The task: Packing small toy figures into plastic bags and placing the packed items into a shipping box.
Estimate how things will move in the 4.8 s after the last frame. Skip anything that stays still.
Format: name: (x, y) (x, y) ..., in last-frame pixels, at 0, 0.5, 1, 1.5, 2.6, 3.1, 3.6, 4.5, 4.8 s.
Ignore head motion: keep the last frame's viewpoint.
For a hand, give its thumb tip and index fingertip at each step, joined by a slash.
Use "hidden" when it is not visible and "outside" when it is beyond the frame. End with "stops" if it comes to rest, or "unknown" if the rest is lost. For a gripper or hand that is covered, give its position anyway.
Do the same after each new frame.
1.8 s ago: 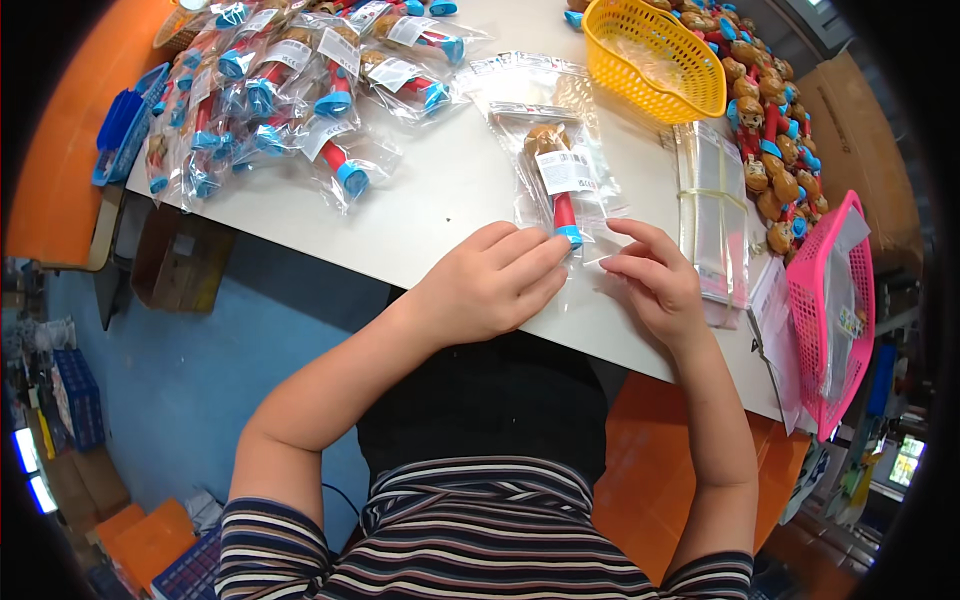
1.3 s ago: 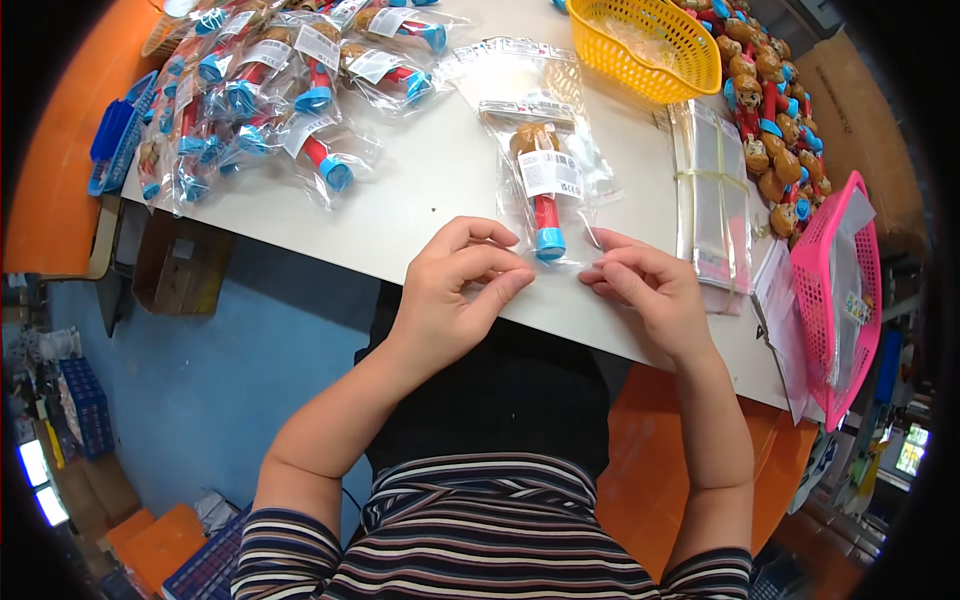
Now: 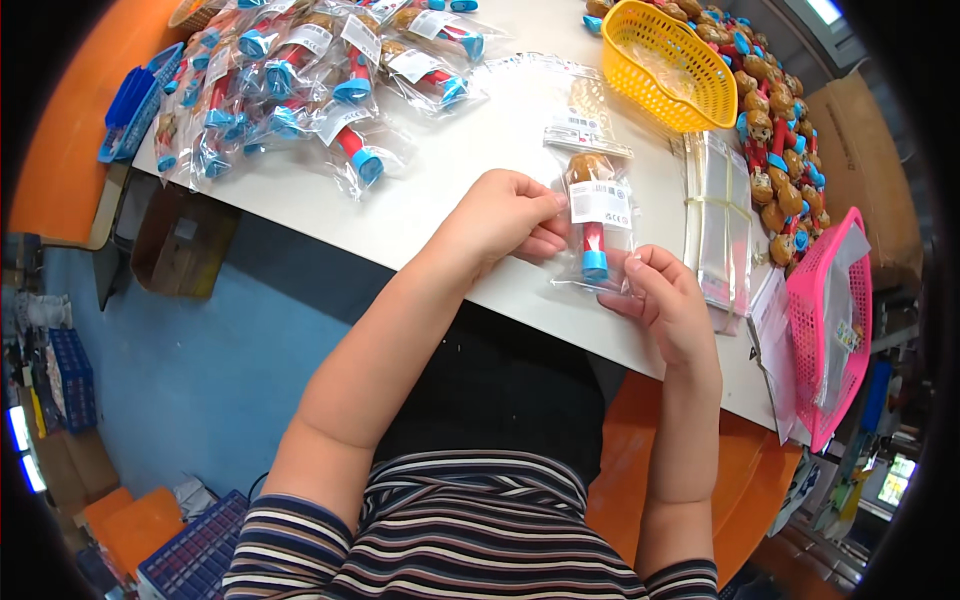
bagged toy figure: (595, 214) (588, 215) (588, 215) (435, 114) (458, 127) (475, 125) (474, 122) (470, 136) (470, 136)
open cardboard box: hidden hidden hidden hidden (305, 398) (293, 347) (302, 344) stops
toy figure with brown head and red stem: hidden hidden hidden outside outside outside outside (761, 220) (765, 234)
clear plastic bag with label: hidden hidden hidden hidden (560, 106) (560, 106) (566, 117) (577, 138) (588, 149)
left hand: (565, 195)/(562, 219) (549, 219)/(544, 228) (506, 253)/(496, 234) (255, 395)/(233, 379) (334, 314)/(328, 322) (273, 255)/(273, 247) (485, 134)/(496, 105) (644, 181)/(632, 184) (652, 184)/(646, 173)
right hand: (631, 255)/(627, 264) (625, 267)/(623, 272) (617, 273)/(617, 277) (465, 161)/(466, 163) (445, 132)/(472, 102) (497, 106)/(516, 87) outside (741, 217)/(736, 216) (658, 196)/(637, 202)

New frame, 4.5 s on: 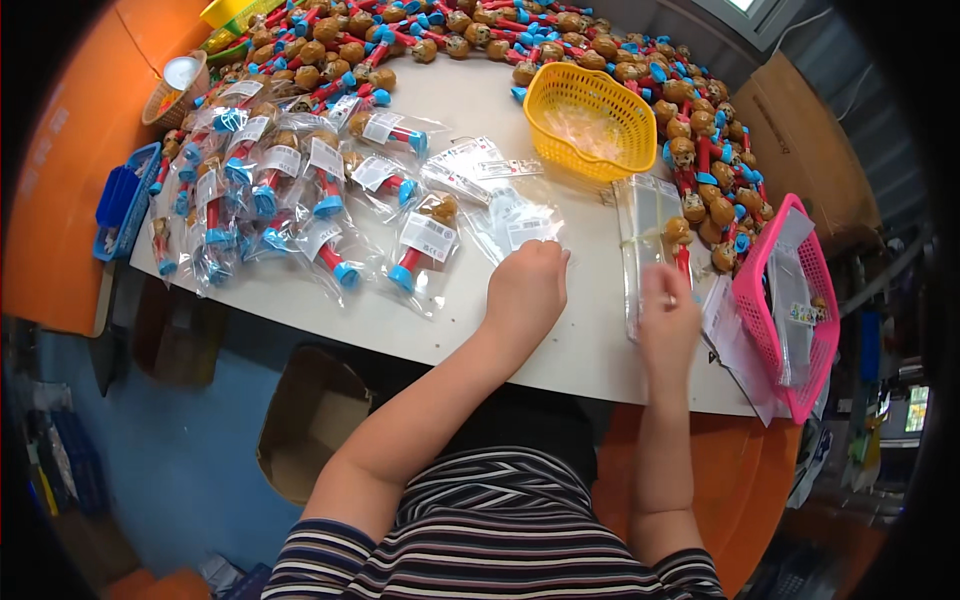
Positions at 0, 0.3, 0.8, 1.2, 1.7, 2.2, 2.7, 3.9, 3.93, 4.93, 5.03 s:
toy figure with brown head and red stem: (681, 252) (688, 262) (688, 262) (688, 262) (688, 262) (688, 262) (688, 262) (625, 316) (624, 314) (559, 282) (572, 283)
clear plastic bag with label: (518, 214) (528, 223) (538, 225) (515, 195) (505, 190) (504, 194) (492, 208) (535, 229) (538, 229) (542, 256) (564, 256)
left hand: (562, 262)/(553, 266) (562, 271)/(559, 261) (557, 298)/(554, 284) (563, 270)/(555, 252) (528, 245)/(524, 240) (519, 234)/(512, 234) (517, 252)/(504, 244) (577, 283)/(576, 265) (577, 284)/(577, 266) (583, 332)/(587, 321) (576, 337)/(581, 323)
right hand: (647, 269)/(649, 264) (576, 269)/(563, 275) (571, 264)/(574, 283) (608, 273)/(625, 266) (559, 229)/(564, 248) (549, 227)/(559, 242) (537, 238)/(546, 224) (664, 326)/(644, 328) (662, 325)/(642, 326) (585, 343)/(593, 320) (584, 344)/(599, 329)

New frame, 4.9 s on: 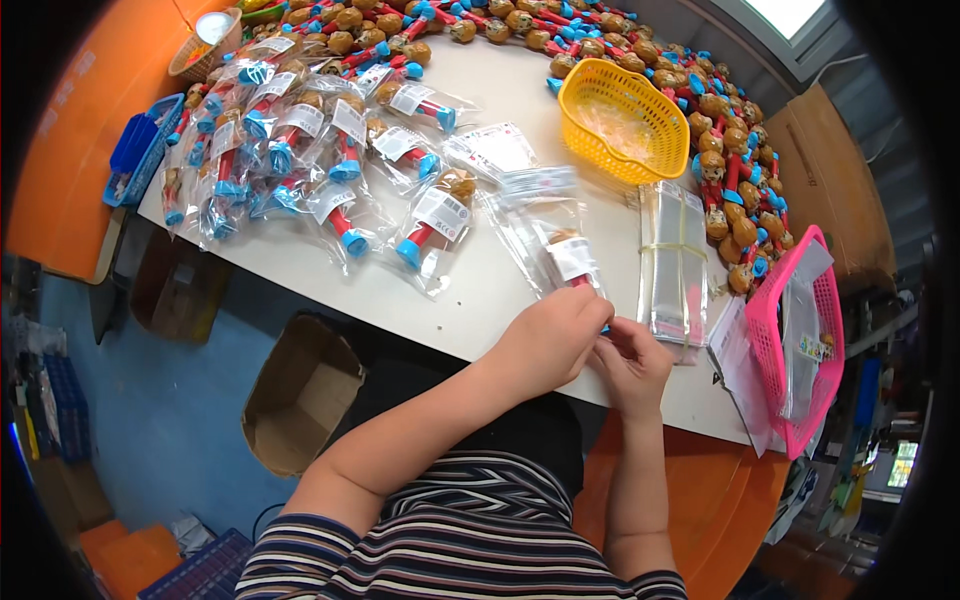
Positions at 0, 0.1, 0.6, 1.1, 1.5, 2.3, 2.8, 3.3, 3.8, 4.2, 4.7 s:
toy figure with brown head and red stem: (576, 273) (591, 275) (560, 258) (538, 254) (542, 260) (551, 248) (568, 247) (566, 251) (558, 256) (558, 256) (570, 262)
clear plastic bag with label: (561, 244) (585, 248) (550, 247) (540, 243) (546, 248) (555, 237) (570, 241) (571, 248) (562, 251) (562, 251) (573, 257)
left hand: (596, 328)/(602, 316) (588, 331)/(595, 318) (567, 344)/(578, 328) (574, 352)/(575, 336) (567, 353)/(570, 340) (580, 344)/(586, 333) (523, 233)/(518, 238) (626, 116)/(623, 116) (518, 287)/(531, 270) (507, 301)/(503, 279) (667, 84)/(658, 76)
right hand: (594, 341)/(606, 318) (593, 342)/(611, 328) (578, 322)/(597, 283) (589, 321)/(584, 310) (592, 328)/(581, 314) (596, 318)/(590, 302) (603, 322)/(599, 306) (601, 328)/(597, 313) (620, 332)/(625, 307) (581, 341)/(577, 332) (602, 338)/(604, 329)

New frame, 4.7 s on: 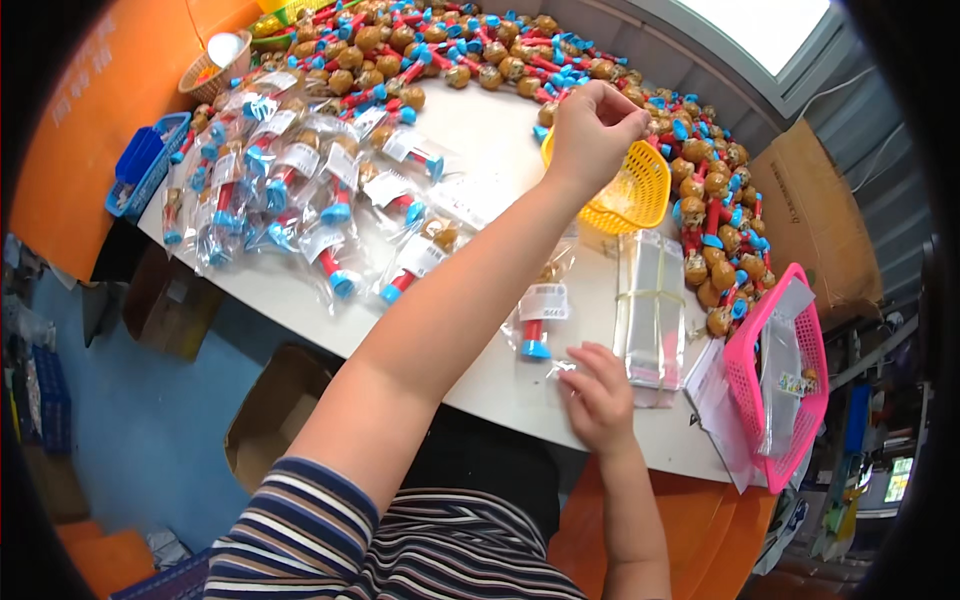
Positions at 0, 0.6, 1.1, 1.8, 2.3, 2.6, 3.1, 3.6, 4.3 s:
toy figure with brown head and red stem: (540, 307) (547, 303) (533, 325) (538, 351) (541, 356) (545, 355) (546, 356) (541, 366) (568, 364)
clear plastic bag with label: (543, 303) (549, 298) (538, 319) (543, 344) (546, 351) (549, 351) (551, 351) (547, 359) (573, 358)
left hand: (635, 132)/(626, 124) (502, 398)/(522, 362) (520, 419)/(530, 375) (499, 412)/(507, 407) (508, 395)/(503, 395) (507, 387)/(501, 376) (493, 426)/(515, 402) (502, 410)/(501, 408) (535, 393)/(521, 398)
right hand: (567, 381)/(569, 373) (581, 388)/(579, 376) (570, 398)/(569, 386) (564, 428)/(562, 423) (560, 406)/(573, 411) (562, 409)/(580, 385) (566, 443)/(561, 422) (565, 426)/(562, 424) (583, 413)/(579, 405)

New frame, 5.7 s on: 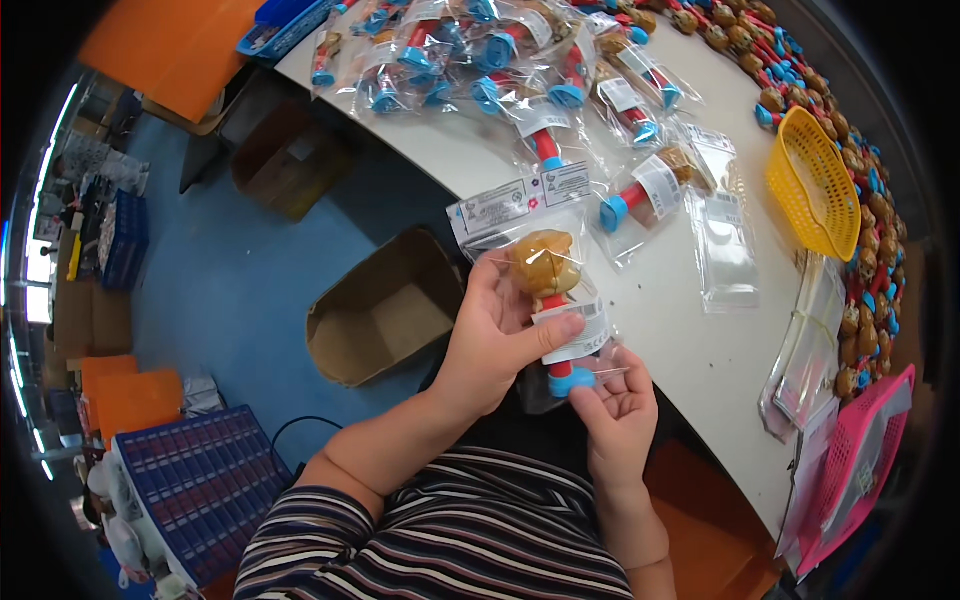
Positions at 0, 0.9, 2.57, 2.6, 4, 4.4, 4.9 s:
toy figure with brown head and red stem: (555, 310) (511, 311) (538, 313) (537, 309) (603, 129) stops
clear plastic bag with label: (549, 292) (503, 294) (526, 297) (525, 294) (608, 124) stops
toy figure with brown head and red stem: hidden hidden hidden hidden (732, 16) (678, 25) (775, 27)
left hand: (574, 322)/(537, 245) (610, 245)/(666, 249) (487, 234)/(529, 221) (483, 237)/(518, 223) (730, 44)/(717, 28) (683, 28)/(679, 18) (776, 26)/(769, 5)
right hand: (572, 394)/(605, 340) (668, 394)/(680, 337) (569, 400)/(646, 343) (568, 394)/(629, 333) (779, 361)/(774, 359) (793, 348)/(788, 345) (790, 353)/(787, 346)

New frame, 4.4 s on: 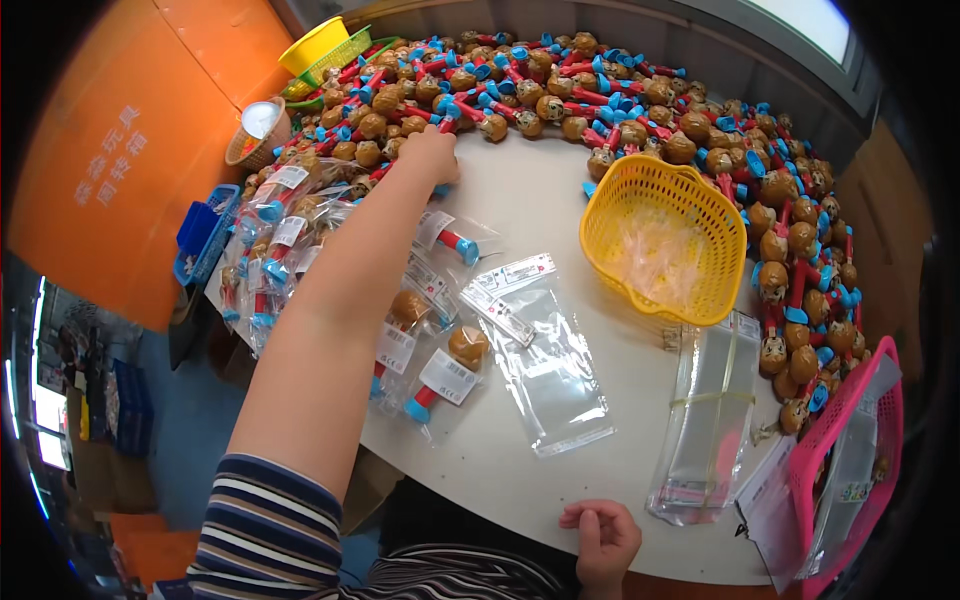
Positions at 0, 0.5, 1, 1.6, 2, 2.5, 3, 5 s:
toy figure with brown head and red stem: (439, 168) (474, 134) (567, 517) (534, 546) (534, 546) (595, 526) (553, 573) (468, 530)
clear plastic bag with label: (545, 360) (545, 360) (545, 360) (555, 366) (562, 370) (578, 374) (564, 374) (561, 417)
left hand: (446, 168)/(445, 152) (483, 125)/(473, 93) (564, 452)/(574, 413) (524, 483)/(526, 473) (529, 492)/(529, 471) (532, 473)/(534, 475) (574, 475)/(575, 467) (549, 548)/(549, 542)
right hand: (587, 509)/(581, 506) (579, 517)/(577, 510) (621, 507)/(635, 497) (555, 476)/(547, 464) (553, 450)/(555, 466) (665, 478)/(690, 461) (626, 545)/(635, 523) (563, 536)/(567, 531)

